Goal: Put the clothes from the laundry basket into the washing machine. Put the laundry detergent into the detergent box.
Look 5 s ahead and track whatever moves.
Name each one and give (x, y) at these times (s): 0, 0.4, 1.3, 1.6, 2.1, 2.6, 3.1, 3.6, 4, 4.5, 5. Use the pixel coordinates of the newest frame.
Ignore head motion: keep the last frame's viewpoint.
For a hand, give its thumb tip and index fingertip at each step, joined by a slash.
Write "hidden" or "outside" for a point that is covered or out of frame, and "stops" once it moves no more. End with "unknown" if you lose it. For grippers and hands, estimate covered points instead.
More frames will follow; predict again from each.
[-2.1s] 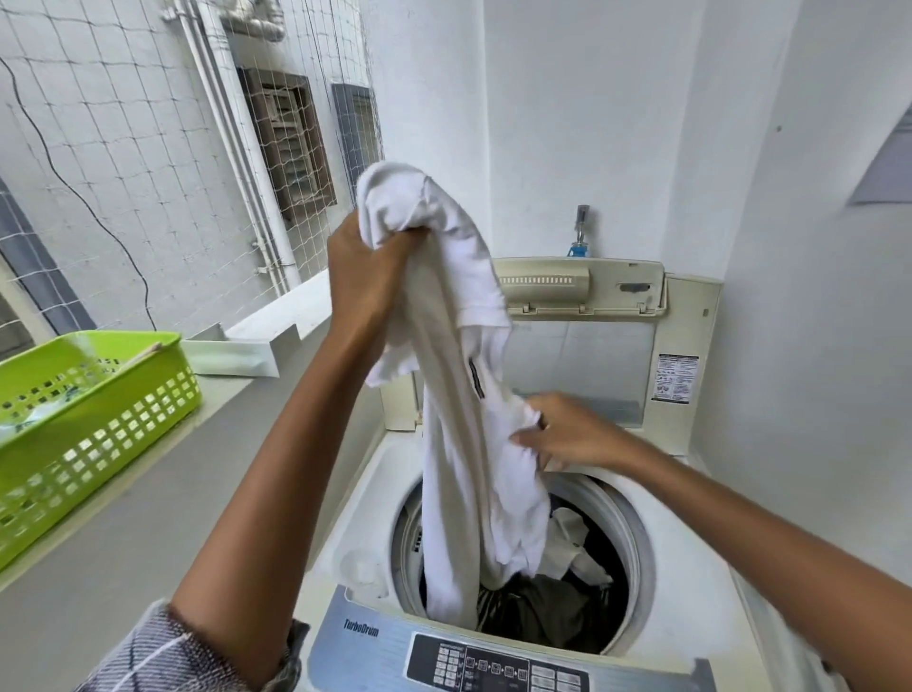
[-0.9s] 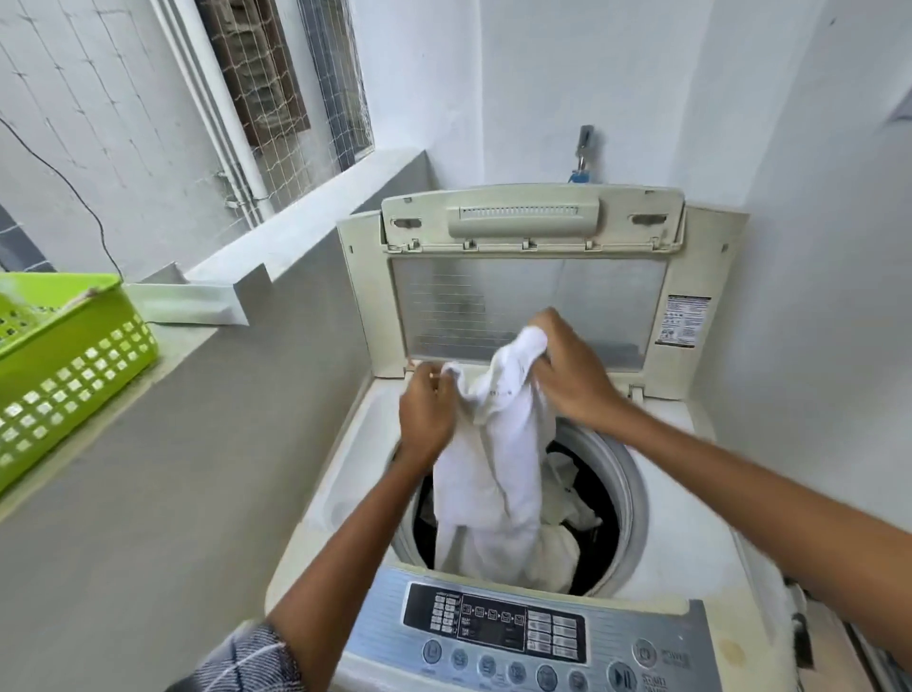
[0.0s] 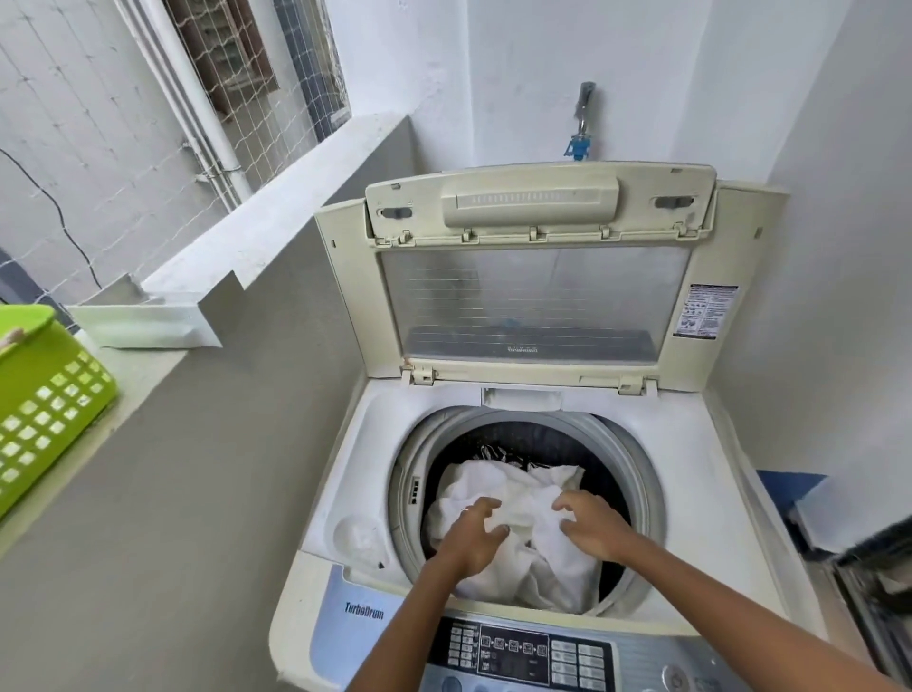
white T-shirt: (520, 531) (484, 529) stops
white detergent drawer: (157, 314) (157, 314) (157, 314) (157, 314) (168, 315) (214, 307) (357, 410) (379, 461) (345, 517) (217, 571) (202, 614)
pink plastic spoon: (9, 338) (9, 338) (9, 338) (9, 338) (9, 338) (9, 338) (9, 338) (9, 338) (9, 338) (9, 338) outside
left hand: (506, 525)/(499, 502) (491, 515)/(495, 504) (458, 517)/(457, 500) (411, 498)/(413, 477) (312, 504)/(321, 485) (312, 486)/(323, 470) (349, 425)/(388, 409) (378, 477)/(405, 454) (336, 547)/(346, 516) (191, 626)/(235, 570) (181, 667)/(225, 615)
right hand: (562, 518)/(552, 503) (537, 473)/(532, 471) (472, 437)/(460, 435) (295, 346)/(294, 353) (168, 286)/(222, 312) (240, 292)/(252, 300) (408, 413)/(396, 408) (444, 467)/(435, 437) (423, 444)/(413, 433) outside outside

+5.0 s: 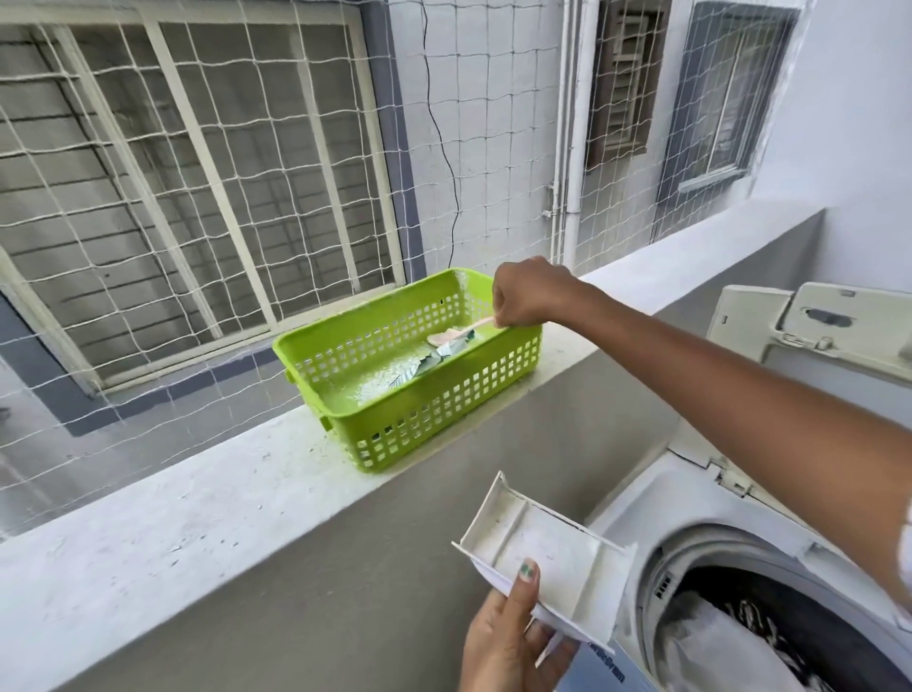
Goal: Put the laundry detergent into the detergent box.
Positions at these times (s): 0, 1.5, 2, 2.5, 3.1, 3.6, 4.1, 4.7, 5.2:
white detergent drawer: (546, 559) (537, 565) (557, 581) (569, 599) (552, 583) (629, 512) (625, 347) (579, 330) (575, 325)
pink plastic spoon: (467, 328) (500, 270) (511, 278) (512, 298) (514, 318) (514, 318) (514, 318) (514, 318) (484, 324)
green and white detergent packet: (435, 358) (435, 358) (435, 358) (435, 358) (435, 358) (435, 358) (435, 358) (439, 353) (418, 346)
left hand: (559, 590)/(564, 574) (551, 592)/(555, 574) (561, 595)/(570, 588) (564, 620)/(579, 627) (545, 577)/(562, 571) (594, 485)/(608, 521) (476, 283)/(470, 306) (476, 339)/(453, 348) (433, 304)/(416, 316)
right hand: (502, 311)/(497, 299) (518, 211)/(515, 221) (534, 216)/(532, 224) (519, 270)/(524, 275) (558, 363)/(561, 378) (666, 507)/(638, 506) (642, 344)/(641, 351) (612, 314)/(599, 333) (509, 299)/(535, 311)

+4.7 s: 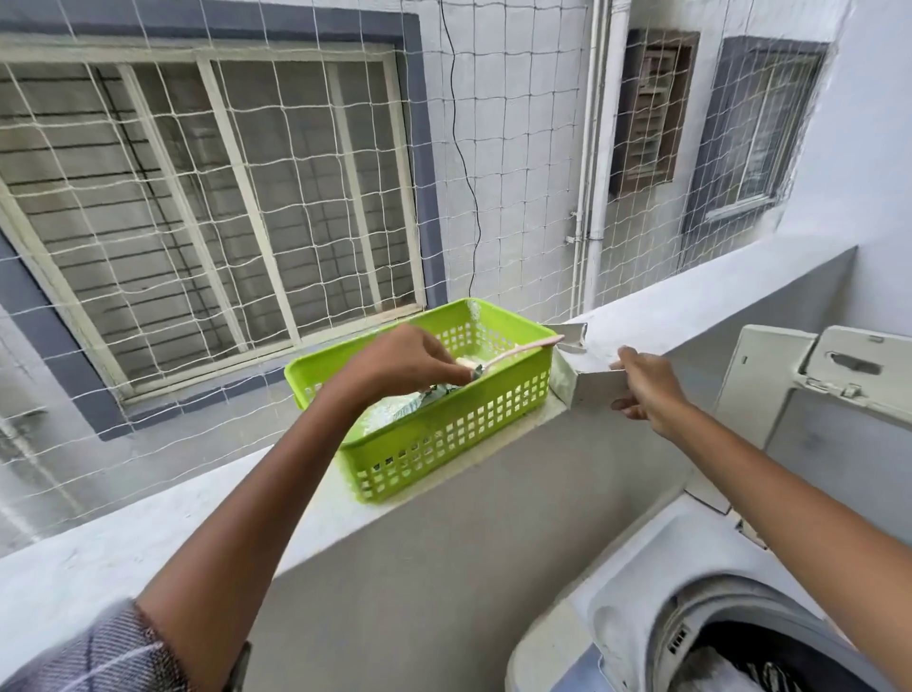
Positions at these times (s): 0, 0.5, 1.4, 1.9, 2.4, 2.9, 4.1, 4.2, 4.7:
pink plastic spoon: (520, 350) (491, 357) (528, 315) (508, 309) (520, 314) (507, 309) (527, 297) (524, 294) (501, 287)
green and white detergent packet: (445, 385) (425, 377) (434, 377) (434, 379) (441, 382) (439, 376) stops
left hand: (481, 373)/(460, 380) (441, 335)/(424, 347) (449, 339)/(438, 343) (450, 339)/(440, 338) (473, 353)/(436, 365) (429, 377)/(430, 367) (406, 392)/(420, 387) (401, 395)/(415, 386) (410, 391)/(418, 386)
right hand: (624, 350)/(611, 369) (517, 333)/(544, 346) (616, 255)/(598, 275) (572, 246)/(553, 275) (576, 268)/(563, 285) (562, 254)/(554, 270) (573, 232)/(561, 251) (569, 233)/(557, 252) (540, 217)/(528, 237)

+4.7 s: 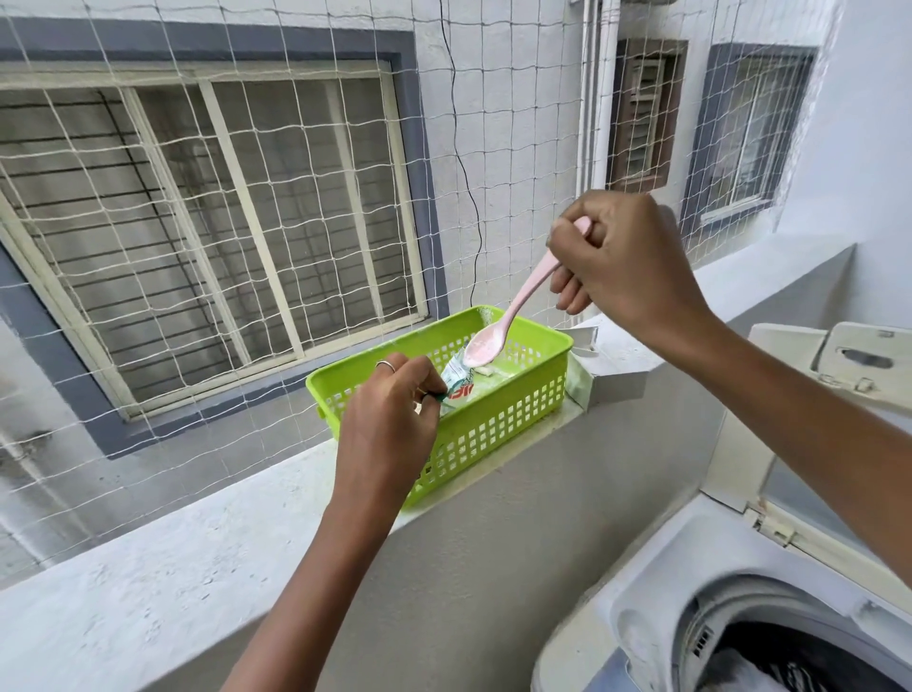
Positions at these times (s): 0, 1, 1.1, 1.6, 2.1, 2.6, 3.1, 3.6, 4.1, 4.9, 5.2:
pink plastic spoon: (524, 293) (487, 343) (491, 346) (526, 338) (537, 340) (617, 300) (639, 333) (638, 335) (640, 319) (534, 332) (516, 317)
right hand: (559, 224)/(548, 243) (500, 311)/(490, 329) (508, 316)/(497, 334) (581, 297)/(564, 305) (615, 303)/(599, 305) (700, 274)/(689, 274) (694, 304)/(677, 311) (696, 312)/(681, 318) (718, 318)/(710, 319) (592, 281)/(584, 290) (558, 261)/(547, 279)

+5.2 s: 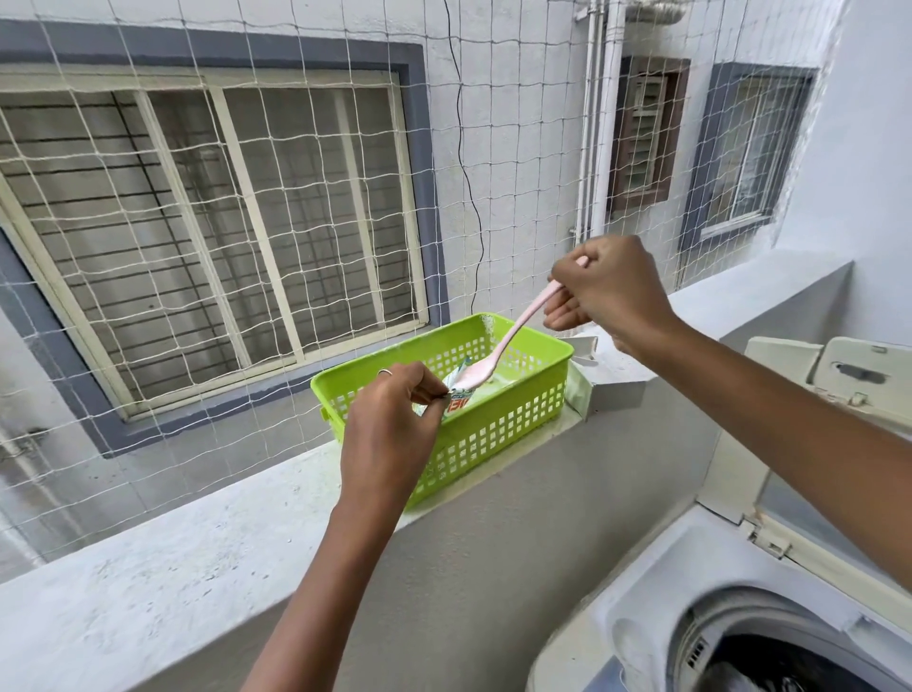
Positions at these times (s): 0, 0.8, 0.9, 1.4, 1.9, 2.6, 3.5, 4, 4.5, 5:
pink plastic spoon: (519, 324) (501, 324) (500, 326) (494, 355) (509, 351) (553, 339) (631, 343) (644, 348) (555, 339) (523, 341)
right hand: (561, 271)/(550, 288) (529, 260)/(524, 279) (528, 264)/(526, 284) (518, 309)/(509, 328) (540, 310)/(528, 325) (623, 302)/(606, 306) (673, 322)/(665, 328) (719, 344)/(700, 343) (630, 304)/(619, 308) (580, 297)/(568, 304)

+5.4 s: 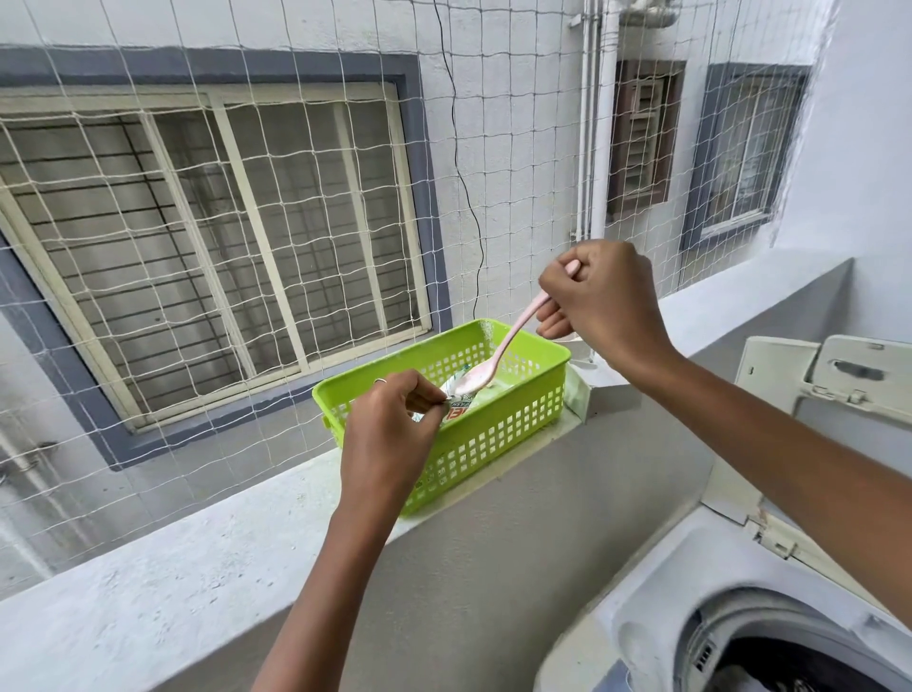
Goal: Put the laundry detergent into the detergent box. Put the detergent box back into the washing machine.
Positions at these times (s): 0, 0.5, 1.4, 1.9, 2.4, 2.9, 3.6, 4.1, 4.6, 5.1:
white detergent drawer: (598, 385) (598, 385) (598, 385) (598, 385) (598, 385) (610, 376) (736, 460) (874, 672) outside outside
pink plastic spoon: (513, 331) (492, 343) (523, 354) (521, 359) (521, 359) (521, 359) (521, 359) (521, 359) hidden hidden
green and white detergent packet: (456, 395) (454, 396) (476, 383) (474, 382) (474, 382) (474, 382) (474, 382) (474, 382) hidden hidden
left hand: (446, 411)/(446, 406) (447, 409)/(447, 405) (465, 383)/(458, 374) (463, 389)/(452, 363) (547, 489)/(549, 470) (539, 571)/(553, 548) (647, 576)/(659, 564) (782, 639)/(798, 655) outside outside
right hand: (553, 269)/(543, 288) (512, 294)/(508, 315) (512, 344)/(535, 347) (543, 381)/(548, 340) (621, 381)/(630, 404) (620, 375)/(632, 392) (786, 468)/(793, 469) outside outside outside

